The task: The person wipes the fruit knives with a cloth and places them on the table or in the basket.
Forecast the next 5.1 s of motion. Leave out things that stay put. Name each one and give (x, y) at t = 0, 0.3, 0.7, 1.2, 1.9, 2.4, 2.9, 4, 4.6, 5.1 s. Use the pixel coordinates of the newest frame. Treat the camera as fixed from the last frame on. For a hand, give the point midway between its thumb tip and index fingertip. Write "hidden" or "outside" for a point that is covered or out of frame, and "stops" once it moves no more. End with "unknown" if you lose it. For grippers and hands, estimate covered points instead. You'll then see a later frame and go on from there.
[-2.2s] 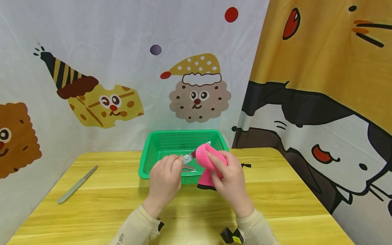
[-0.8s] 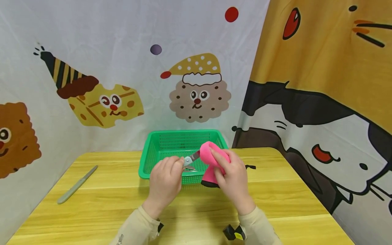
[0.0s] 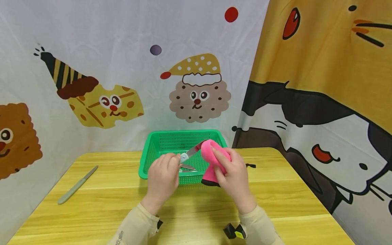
pink cloth with black trim: (213, 159) (202, 165) (198, 167) (201, 164) (212, 158) (221, 155) (224, 156) (221, 159) stops
fruit knife with light blue handle: (185, 157) (185, 156) (188, 156) (187, 157) (188, 159) (184, 156) (179, 148) (174, 162) (176, 165) (179, 165)
left hand: (181, 160) (182, 159) (182, 162) (184, 160) (184, 161) (181, 159) (176, 153) (172, 163) (173, 167) (176, 164)
right hand: (215, 158) (202, 164) (197, 165) (201, 162) (214, 155) (225, 152) (227, 152) (223, 154) stops

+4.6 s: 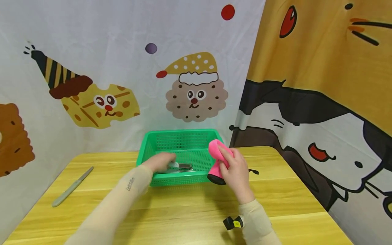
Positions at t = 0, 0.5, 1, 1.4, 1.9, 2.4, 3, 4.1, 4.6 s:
left hand: (170, 167) (173, 164) (175, 159) (168, 151) (142, 149) (106, 155) (76, 170) unknown

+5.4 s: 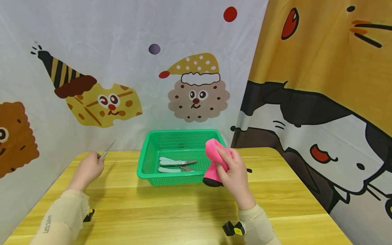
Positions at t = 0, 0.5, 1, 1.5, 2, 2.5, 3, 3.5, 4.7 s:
pink cloth with black trim: (215, 160) (208, 158) (199, 161) (193, 164) (191, 165) (194, 161) (203, 150) (212, 145) (194, 163)
fruit knife with gray-green handle: (103, 155) (129, 142) (153, 144) (173, 150) (181, 154) (185, 158) stops
left hand: (102, 160) (127, 146) (154, 148) (173, 156) (182, 161) stops
right hand: (217, 155) (209, 154) (200, 158) (193, 162) (189, 163) (193, 157) (204, 147) (215, 141) (191, 161)

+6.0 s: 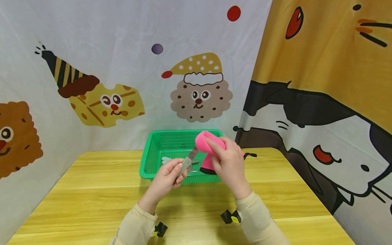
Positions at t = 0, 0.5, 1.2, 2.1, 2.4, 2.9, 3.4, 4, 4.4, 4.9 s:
pink cloth with black trim: (209, 149) (214, 146) (197, 162) (199, 159) (204, 153) (211, 149) (223, 150) (224, 154) (215, 159) (201, 164)
fruit knife with gray-green handle: (188, 161) (186, 159) (186, 158) (185, 160) (187, 160) (188, 161) (185, 158) (177, 146) (181, 146) (189, 154)
left hand: (187, 166) (186, 164) (184, 162) (185, 164) (186, 164) (187, 166) (184, 164) (176, 149) (177, 148) (186, 157)
right hand: (211, 146) (218, 145) (196, 160) (199, 156) (205, 151) (215, 146) (227, 146) (227, 151) (218, 156) (202, 162)

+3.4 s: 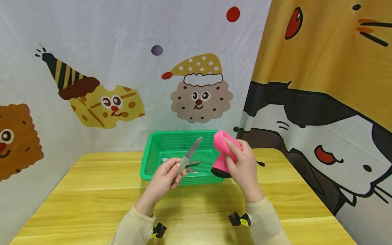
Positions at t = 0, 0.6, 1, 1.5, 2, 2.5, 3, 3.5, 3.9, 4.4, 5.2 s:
pink cloth with black trim: (224, 151) (224, 155) (215, 160) (201, 165) (207, 159) (215, 153) (220, 152) (203, 162) (199, 166) (206, 160) (218, 155)
fruit knife with gray-green handle: (186, 159) (177, 146) (181, 147) (189, 154) (190, 155) (188, 155) (186, 152) (188, 152) (189, 155) (188, 155) (187, 152)
left hand: (185, 165) (176, 150) (177, 149) (186, 158) (187, 157) (185, 156) (182, 154) (185, 153) (182, 157) (186, 156) (183, 155)
right hand: (227, 147) (227, 151) (218, 157) (202, 162) (208, 157) (218, 150) (223, 150) (205, 160) (199, 163) (206, 157) (220, 152)

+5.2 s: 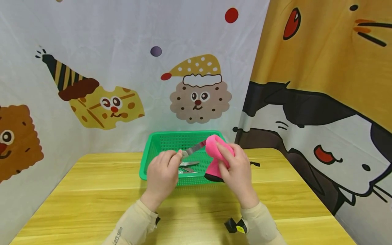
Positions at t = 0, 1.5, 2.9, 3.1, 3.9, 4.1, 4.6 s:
pink cloth with black trim: (217, 155) (198, 165) (233, 160) (234, 161) (232, 167) (232, 167) (238, 163)
fruit knife with gray-green handle: (186, 152) (189, 155) (176, 153) (177, 154) (178, 162) (178, 164) (174, 167)
left hand: (182, 155) (183, 158) (174, 157) (176, 158) (177, 165) (176, 166) (175, 169)
right hand: (219, 152) (198, 163) (236, 157) (236, 158) (233, 162) (233, 162) (241, 158)

